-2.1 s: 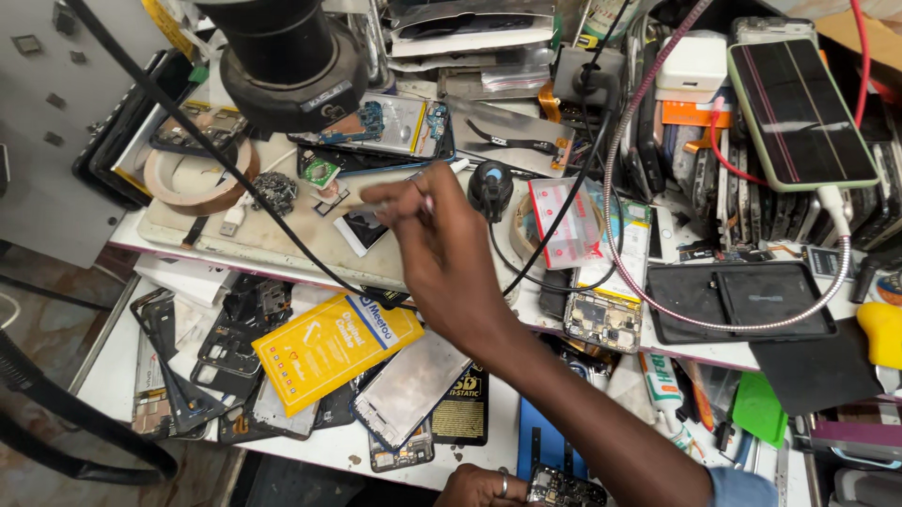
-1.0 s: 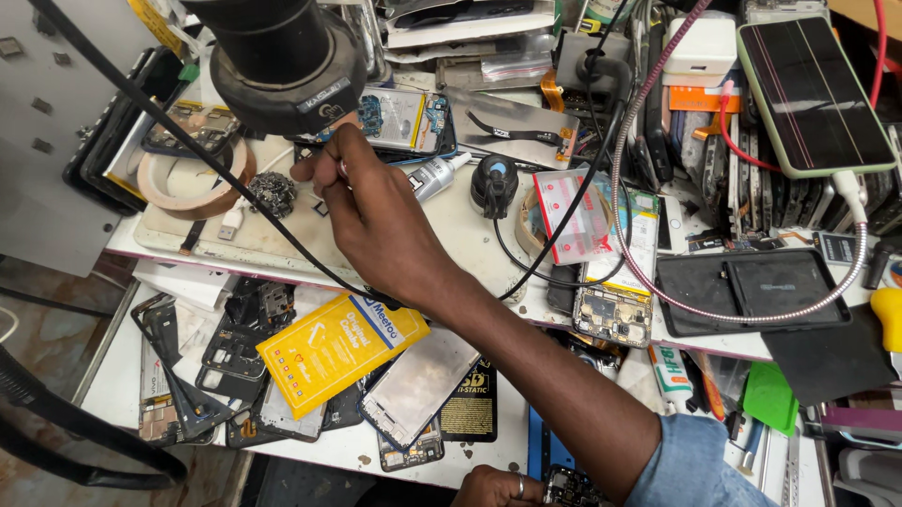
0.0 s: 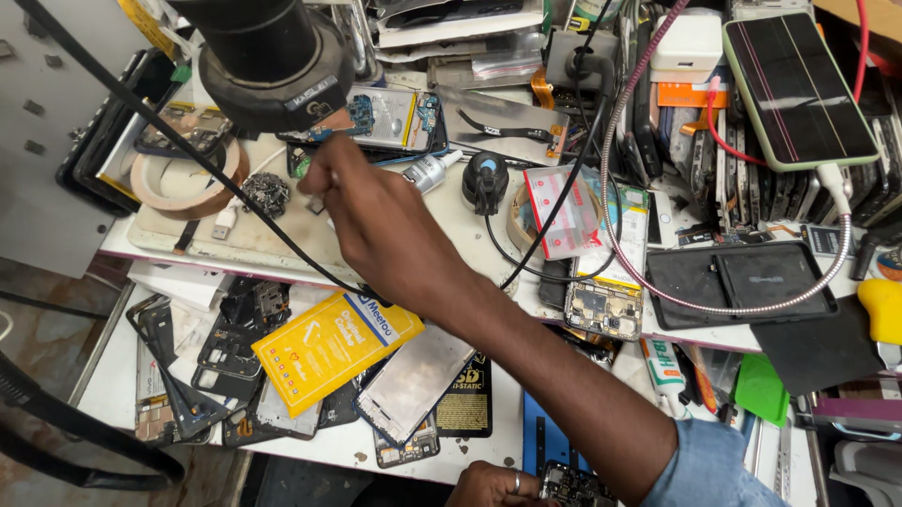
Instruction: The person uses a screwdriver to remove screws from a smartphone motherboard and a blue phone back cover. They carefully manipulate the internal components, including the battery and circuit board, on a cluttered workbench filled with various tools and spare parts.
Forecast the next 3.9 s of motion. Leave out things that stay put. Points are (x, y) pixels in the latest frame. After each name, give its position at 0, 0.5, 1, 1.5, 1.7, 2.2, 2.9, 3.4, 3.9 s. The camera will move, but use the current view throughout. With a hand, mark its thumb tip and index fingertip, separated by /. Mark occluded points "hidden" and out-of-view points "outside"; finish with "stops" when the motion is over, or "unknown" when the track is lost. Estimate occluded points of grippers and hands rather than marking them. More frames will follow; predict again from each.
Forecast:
silver precision screwdriver with red cap: hidden hidden hidden hidden (167, 62) (691, 318) (639, 365) (632, 367) (617, 364)
opened smartphone frame with motherboard: (571, 489) (567, 468) (566, 456) (565, 443) (566, 438) (531, 433) (534, 436) stops
left hand: (545, 506)/(547, 506) (541, 471)/(539, 484) (538, 463)/(540, 465) (538, 446)/(539, 448) (539, 441)/(527, 455) (514, 398)/(512, 421) (518, 399)/(524, 412) (521, 401)/(527, 417) (525, 400)/(532, 418)
right hand: (327, 190)/(322, 174) (280, 144)/(266, 123) (256, 109)/(243, 80) (229, 85)/(212, 54) (220, 45)/(202, 4) (673, 313)/(716, 300) (629, 366)/(667, 352) (625, 369)/(659, 352) (613, 371)/(644, 350)

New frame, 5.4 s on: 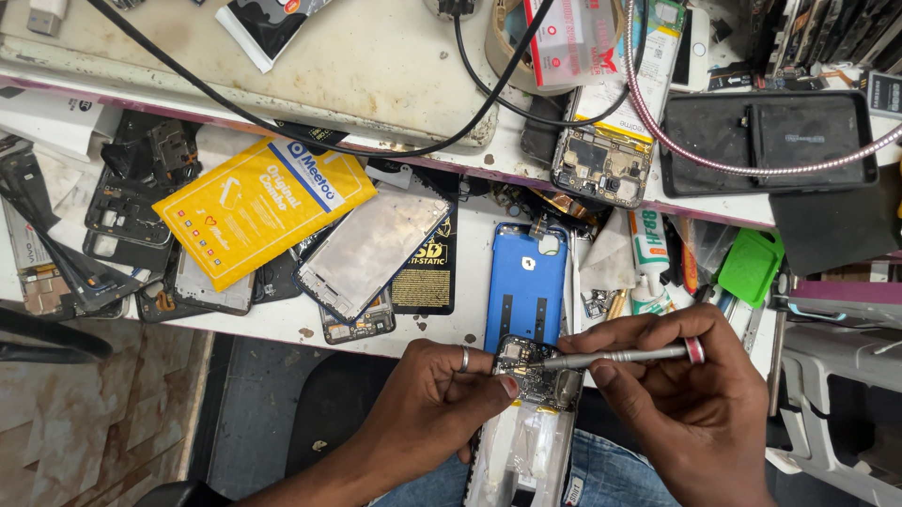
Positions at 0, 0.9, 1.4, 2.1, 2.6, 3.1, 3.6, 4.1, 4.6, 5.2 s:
silver precision screwdriver with red cap: (616, 358) (589, 395) (584, 389) (585, 385) (589, 395) (597, 396) (646, 383) (663, 374) (612, 408) (621, 311)
opened smartphone frame with motherboard: (527, 427) (513, 424) (512, 429) (515, 431) (516, 438) (513, 438) (521, 361) (526, 351) (540, 478) (481, 433)
left hand: (515, 388)/(521, 407) (506, 392)/(504, 416) (506, 394)/(490, 426) (506, 398)/(497, 427) (505, 407)/(503, 433) (507, 409)/(506, 432) (466, 330)/(478, 314) (427, 297)/(481, 308) (539, 423)/(562, 450) (470, 328)/(530, 393)
right hand: (610, 363)/(645, 342) (564, 404)/(596, 380) (563, 417)/(597, 354) (566, 409)/(588, 359) (564, 408)/(591, 364) (581, 385)/(626, 384) (604, 405)/(588, 369) (610, 404)/(603, 355) (570, 427)/(560, 421) (615, 312)/(653, 299)

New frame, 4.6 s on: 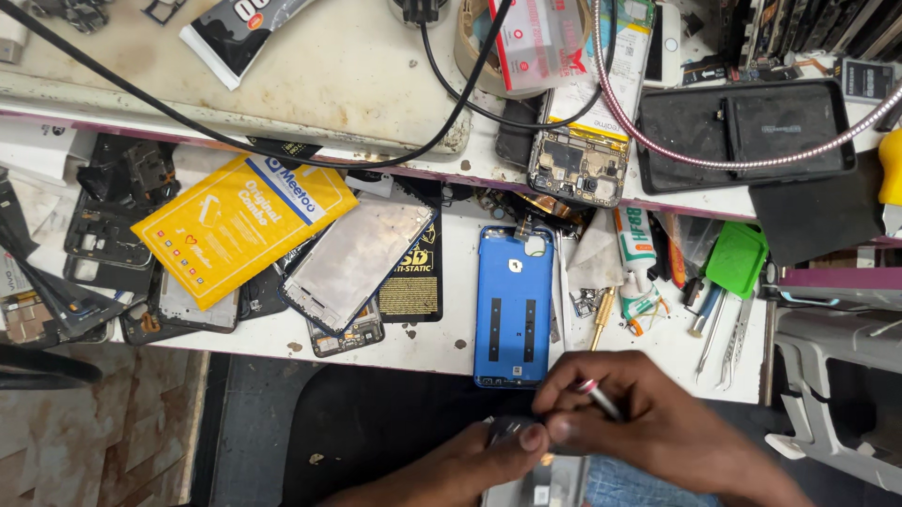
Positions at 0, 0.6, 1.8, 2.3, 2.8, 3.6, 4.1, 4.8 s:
silver precision screwdriver with red cap: (605, 403) (608, 305) (634, 328) (592, 334) (585, 335) (587, 333) (598, 348) (557, 384)
opened smartphone frame with motherboard: (536, 476) (474, 434) (464, 415) (468, 428) (468, 431) (471, 430) (468, 434) (472, 440)
left hand: (531, 421)/(559, 446) (457, 331)/(523, 391) (500, 364)/(512, 373) (501, 366)/(516, 386) (504, 369)/(514, 390) (509, 376)/(518, 395) (504, 370)/(515, 388) (501, 365)/(509, 391)
right hand: (564, 424)/(554, 418) (603, 306)/(639, 292) (642, 315)/(675, 307) (599, 322)/(623, 310) (592, 323)/(615, 309) (594, 316)/(614, 305) (589, 340)/(628, 329) (536, 396)/(565, 380)

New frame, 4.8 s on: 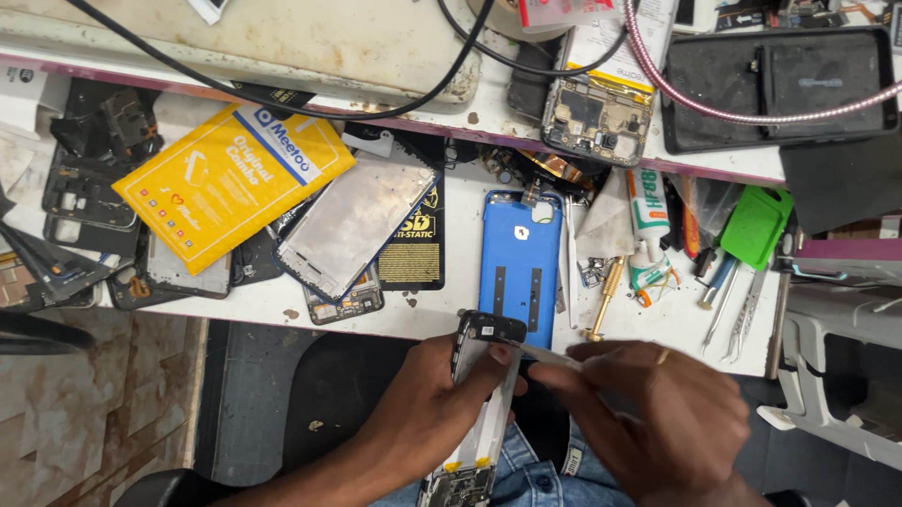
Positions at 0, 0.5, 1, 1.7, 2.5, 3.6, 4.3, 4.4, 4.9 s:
silver precision screwdriver with red cap: (571, 365) (580, 336) (573, 351) (620, 288) (609, 290) (641, 294) (642, 293) (643, 294) (656, 291)
opened smartphone frame with motherboard: (475, 418) (472, 415) (470, 412) (463, 406) (460, 405) (478, 391) stops
left hand: (509, 342)/(515, 368) (505, 339)/(513, 362) (502, 341)/(507, 368) (495, 334)/(501, 356) (495, 334)/(500, 353) (484, 322)/(513, 326) stops
right hand: (547, 376)/(580, 360) (565, 368)/(601, 316) (550, 369)/(576, 317) (608, 295)/(636, 283) (597, 293)/(622, 279) (643, 288)/(672, 278) (646, 286)/(671, 276) (646, 286)/(672, 277) (659, 283)/(683, 275)

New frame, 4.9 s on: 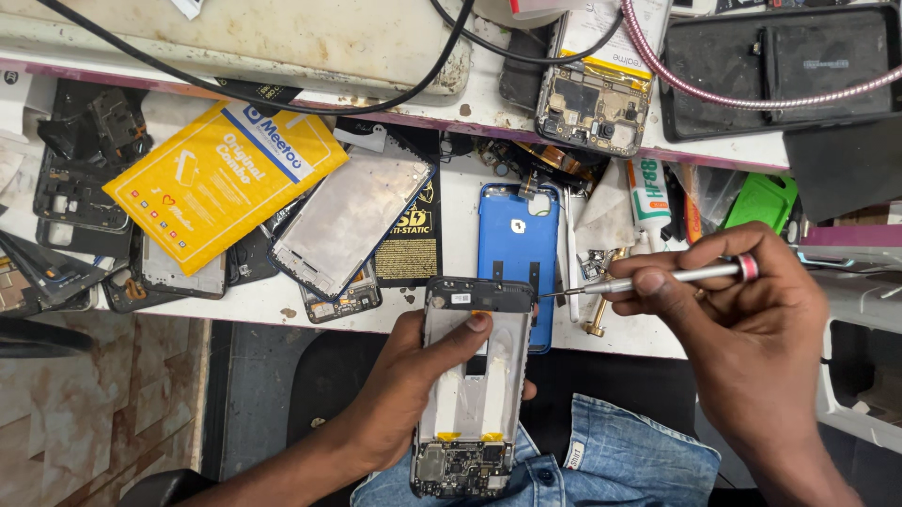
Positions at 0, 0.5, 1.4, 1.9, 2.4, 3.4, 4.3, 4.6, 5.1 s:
silver precision screwdriver with red cap: (653, 280) (622, 297) (648, 278) (655, 282) (615, 300) (623, 303) (631, 306) (642, 310) (634, 335)
opened smartphone frame with motherboard: (471, 387) (475, 410) (473, 399) (472, 395) (477, 402) stops
left hand: (481, 317)/(511, 322) (509, 350)/(524, 368) (512, 344)/(519, 362) (504, 333)/(515, 346) (517, 339)/(520, 362) (513, 341)/(520, 368) (509, 340)/(513, 371) (510, 340)/(509, 374) (507, 335)/(504, 379)
right hand: (656, 273)/(680, 264) (627, 288)/(645, 276) (656, 270)/(681, 262) (660, 271)/(684, 263) (619, 293)/(639, 278) (626, 292)/(648, 281) (632, 296)/(656, 284) (638, 302)/(670, 289) (622, 323)/(658, 315)

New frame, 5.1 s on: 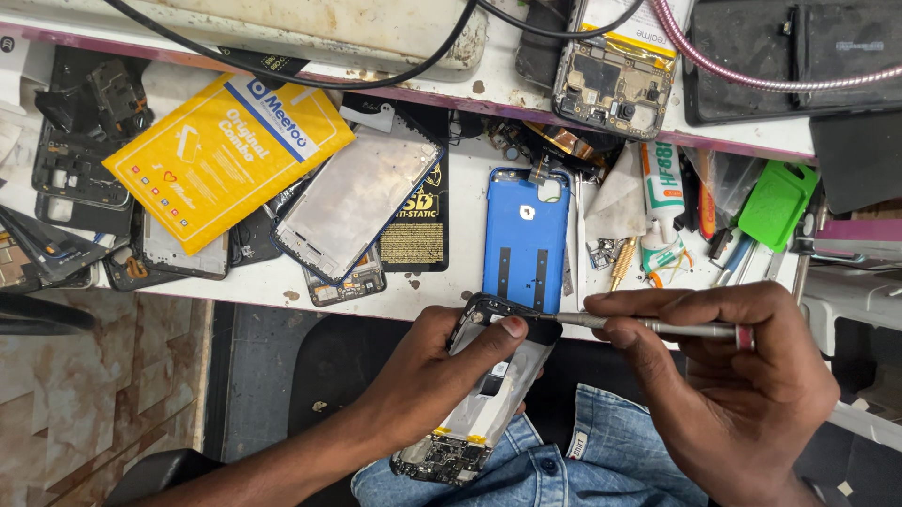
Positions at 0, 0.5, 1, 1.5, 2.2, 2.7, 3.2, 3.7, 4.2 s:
silver precision screwdriver with red cap: (650, 327) (637, 344) (573, 349) (576, 340) (591, 335) (586, 352) (646, 270) (606, 272) (657, 286)
opened smartphone frame with motherboard: (478, 390) (477, 389) (468, 400) (464, 401) (469, 412) (475, 414) (463, 397) stops
left hand: (516, 322)/(511, 367) (515, 321)/(509, 362) (504, 314)/(498, 363) (493, 319)/(486, 365) (507, 327)/(502, 360) (505, 339)/(507, 361) (498, 317)/(506, 361) (498, 318)/(503, 364) (508, 322)/(491, 361)
right hand: (638, 313)/(677, 307) (610, 338)/(656, 328) (556, 360)/(593, 345) (553, 350)/(592, 315) (548, 353)/(601, 304) (557, 348)/(598, 327) (627, 273)/(663, 264) (591, 274)/(610, 262) (651, 283)/(683, 269)

